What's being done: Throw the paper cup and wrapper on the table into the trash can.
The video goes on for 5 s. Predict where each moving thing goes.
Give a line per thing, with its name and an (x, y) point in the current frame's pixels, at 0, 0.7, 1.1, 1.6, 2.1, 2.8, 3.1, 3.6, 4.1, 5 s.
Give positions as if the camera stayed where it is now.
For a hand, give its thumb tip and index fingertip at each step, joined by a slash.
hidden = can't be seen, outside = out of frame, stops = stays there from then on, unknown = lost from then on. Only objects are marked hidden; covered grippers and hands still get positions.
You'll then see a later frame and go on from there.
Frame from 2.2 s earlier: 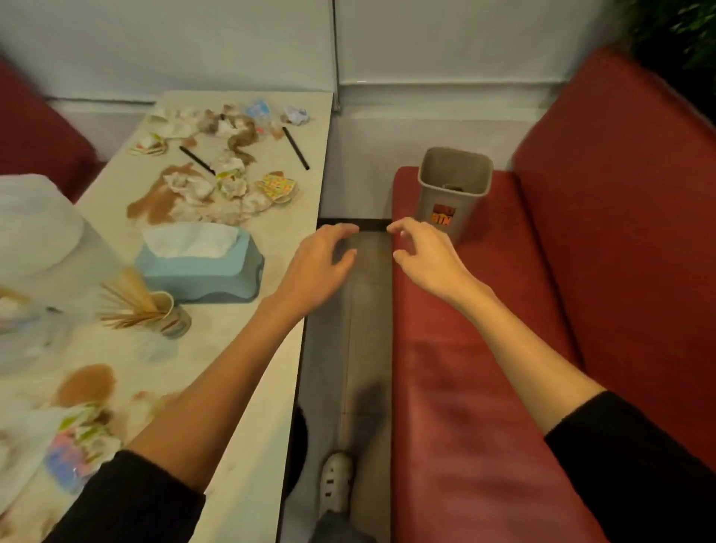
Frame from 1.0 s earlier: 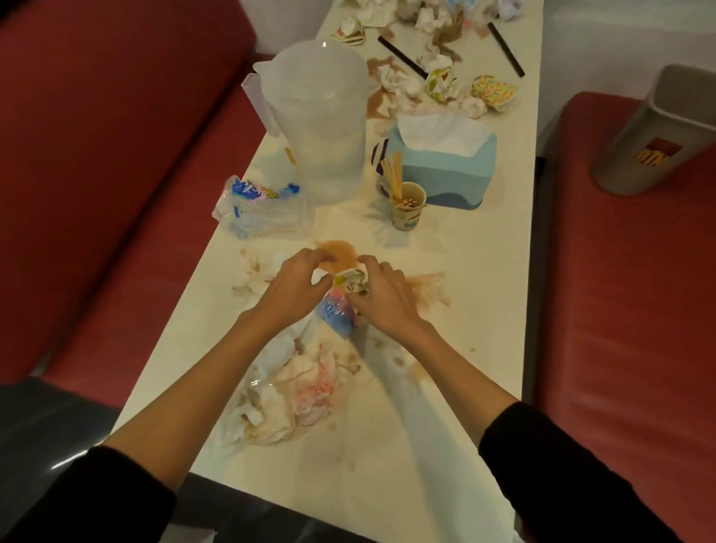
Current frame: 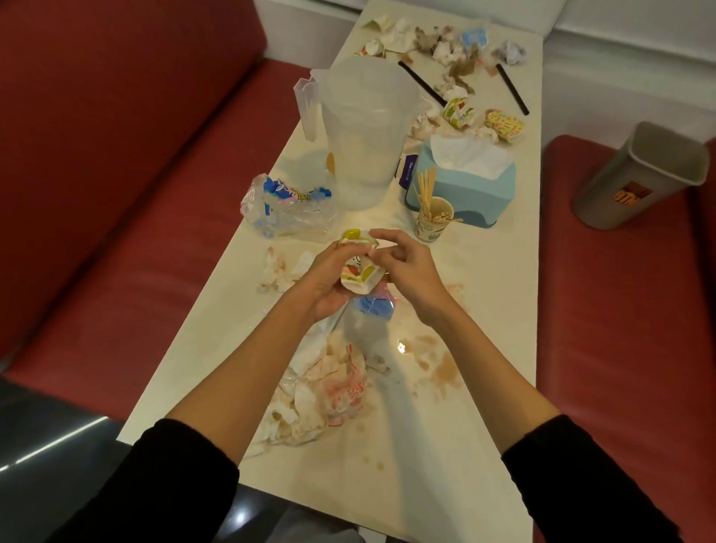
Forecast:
crushed white and green paper cup: (359, 262) (309, 280) (279, 283) (245, 309) (259, 295) (503, 248) (634, 243) (705, 189) (690, 130) (657, 175)
blue and pink wrapper: (376, 302) (363, 291) (344, 309) (306, 345) (350, 269) (612, 258) outside outside outside (678, 168)
left hand: (374, 250)/(371, 245) (328, 280)/(314, 275) (300, 278)/(286, 274) (265, 298)/(251, 297) (277, 284)/(264, 283) (544, 245)/(525, 237) (681, 235)/(660, 231) outside/(711, 173) (702, 123)/(692, 115) (666, 160)/(667, 156)
right hand: (373, 250)/(370, 234) (366, 294)/(377, 301) (357, 303)/(344, 288) (299, 363)/(311, 338) (331, 286)/(346, 273) (578, 248)/(588, 249) outside outside outside (684, 165)/(682, 161)

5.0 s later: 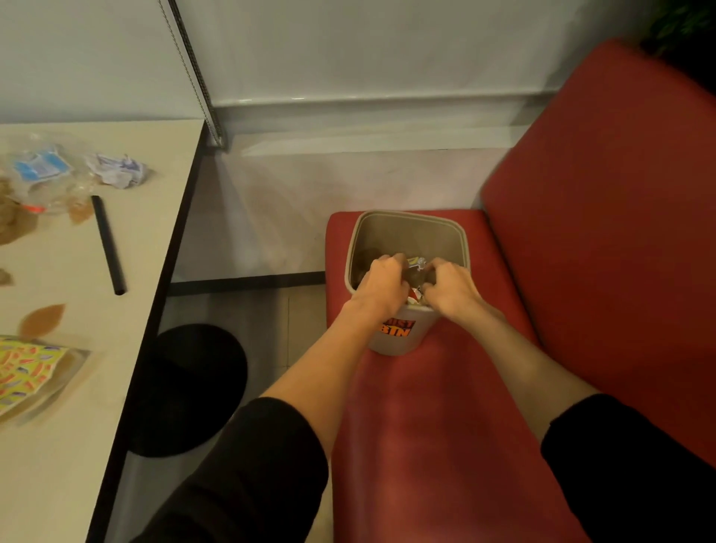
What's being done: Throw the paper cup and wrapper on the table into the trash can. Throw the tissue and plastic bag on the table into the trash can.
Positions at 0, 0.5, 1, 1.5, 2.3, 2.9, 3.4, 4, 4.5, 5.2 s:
left hand: (399, 282)/(403, 270) (375, 318)/(383, 261) unknown
right hand: (426, 283)/(426, 270) (441, 318)/(426, 284) unknown

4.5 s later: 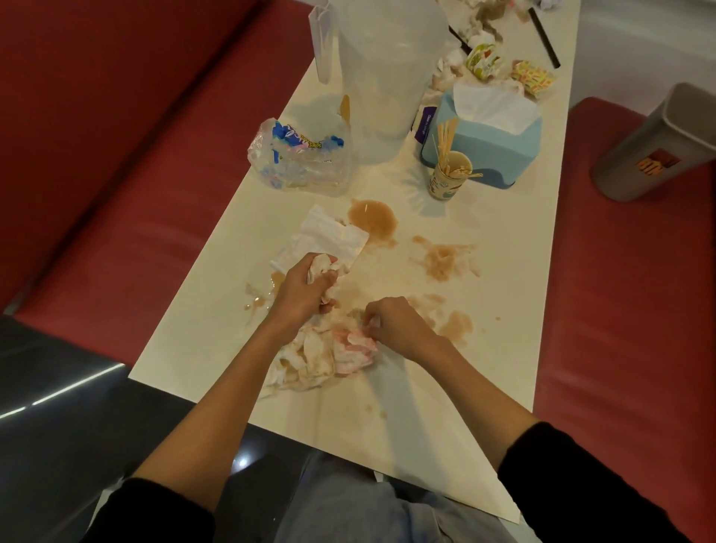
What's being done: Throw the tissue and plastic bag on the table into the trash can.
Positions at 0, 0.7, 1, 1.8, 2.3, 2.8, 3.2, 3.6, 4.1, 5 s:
small crumpled white tissue: (323, 272) (374, 294) (378, 282) (348, 286) (438, 272) outside outside outside outside outside
clear plastic bag with red print: (355, 345) (409, 293) (407, 288) (378, 323) (455, 312) (679, 300) outside outside outside (704, 141)
left hand: (335, 269)/(337, 262) (400, 313)/(393, 279) (388, 281)/(393, 283) (363, 279)/(359, 286) (412, 259)/(418, 260) (651, 255)/(644, 242) outside outside outside (691, 133)/(689, 124)
right hand: (371, 331)/(366, 327) (416, 272)/(403, 251) (406, 247)/(390, 242) (368, 323)/(372, 311) (448, 292)/(445, 287) (662, 264)/(665, 267) outside outside outside outside/(712, 120)

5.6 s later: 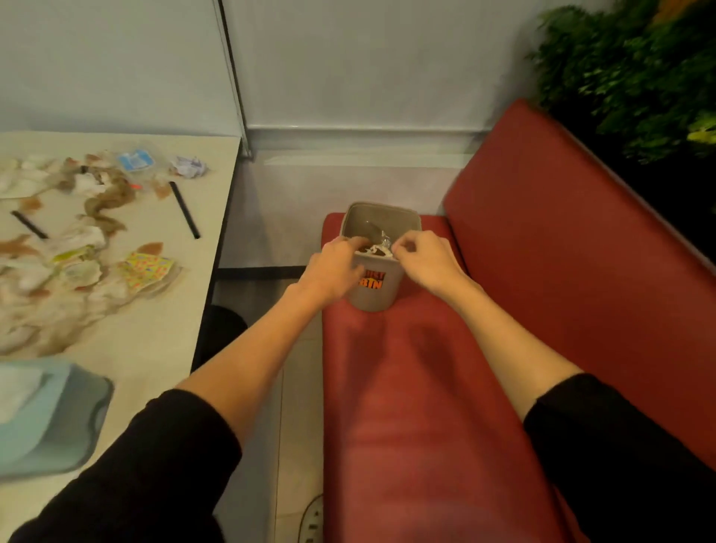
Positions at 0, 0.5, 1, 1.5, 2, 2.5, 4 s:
left hand: (359, 268)/(365, 241) (164, 476)/(171, 404) outside outside outside outside outside
right hand: (399, 248)/(391, 255) (233, 421)/(215, 413) outside outside outside outside outside

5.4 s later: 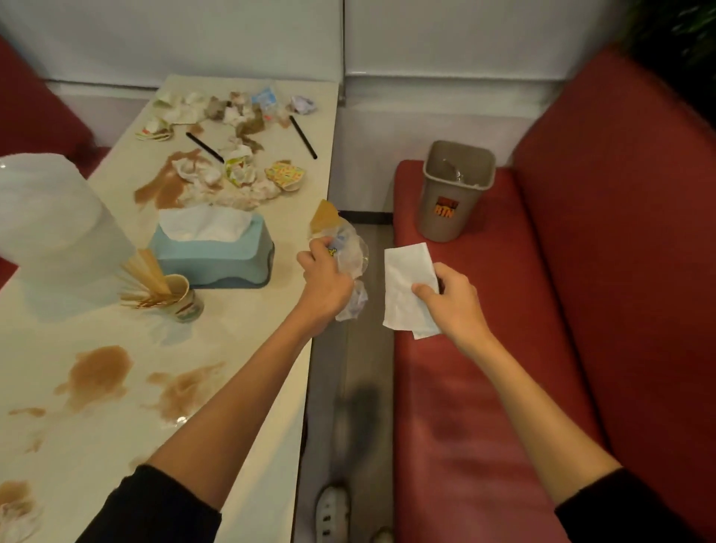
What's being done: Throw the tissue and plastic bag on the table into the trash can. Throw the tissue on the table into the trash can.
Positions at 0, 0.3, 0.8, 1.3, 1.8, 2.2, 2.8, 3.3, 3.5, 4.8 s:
flat white tissue: (411, 289) (443, 234) (475, 156) (471, 171) (477, 177) stops
clear plastic bag with blue label: (342, 261) (388, 207) (443, 155) (458, 173) (455, 171) (463, 166) stops
bunch of stained crumpled tissues: (13, 521) (13, 521) (13, 521) (13, 521) (13, 521) (13, 521) (13, 521) (13, 521) (13, 521) outside
left hand: (347, 275)/(333, 245) (396, 216)/(392, 184) (446, 149)/(437, 139) (454, 171)/(456, 164) (461, 171)/(465, 155) (460, 159)/(463, 142) (412, 151)/(417, 133) (163, 336)/(170, 319) (78, 405)/(86, 386) outside
right hand: (419, 283)/(416, 276) (460, 216)/(451, 213) (485, 146)/(483, 145) (472, 162)/(472, 169) (479, 172)/(484, 168) (485, 162)/(484, 154) (450, 156)/(441, 155) (230, 322)/(218, 322) (148, 387)/(134, 389) outside

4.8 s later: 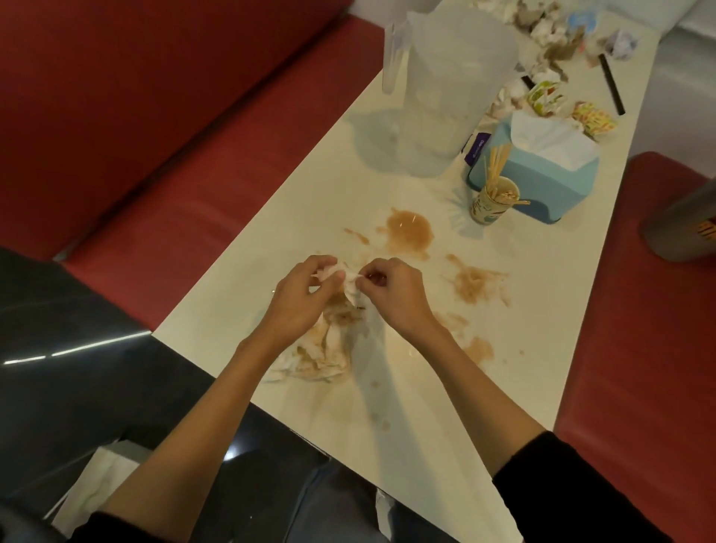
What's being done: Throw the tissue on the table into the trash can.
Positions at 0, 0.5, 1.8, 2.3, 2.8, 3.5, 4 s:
bunch of stained crumpled tissues: (319, 319) (285, 322) (291, 319) (268, 323) (302, 319) outside outside
stained crumpled tissue wad: (331, 356) (322, 347) (311, 330) (314, 319) (334, 317) outside outside
left hand: (340, 270)/(339, 258) (284, 283)/(299, 279) (296, 342)/(290, 322) (279, 313)/(273, 300) (313, 309)/(303, 296) (711, 314)/(702, 294) outside
right hand: (363, 279)/(360, 280) (320, 361)/(326, 331) (332, 300)/(320, 280) (331, 296)/(324, 299) (331, 321)/(327, 308) outside outside

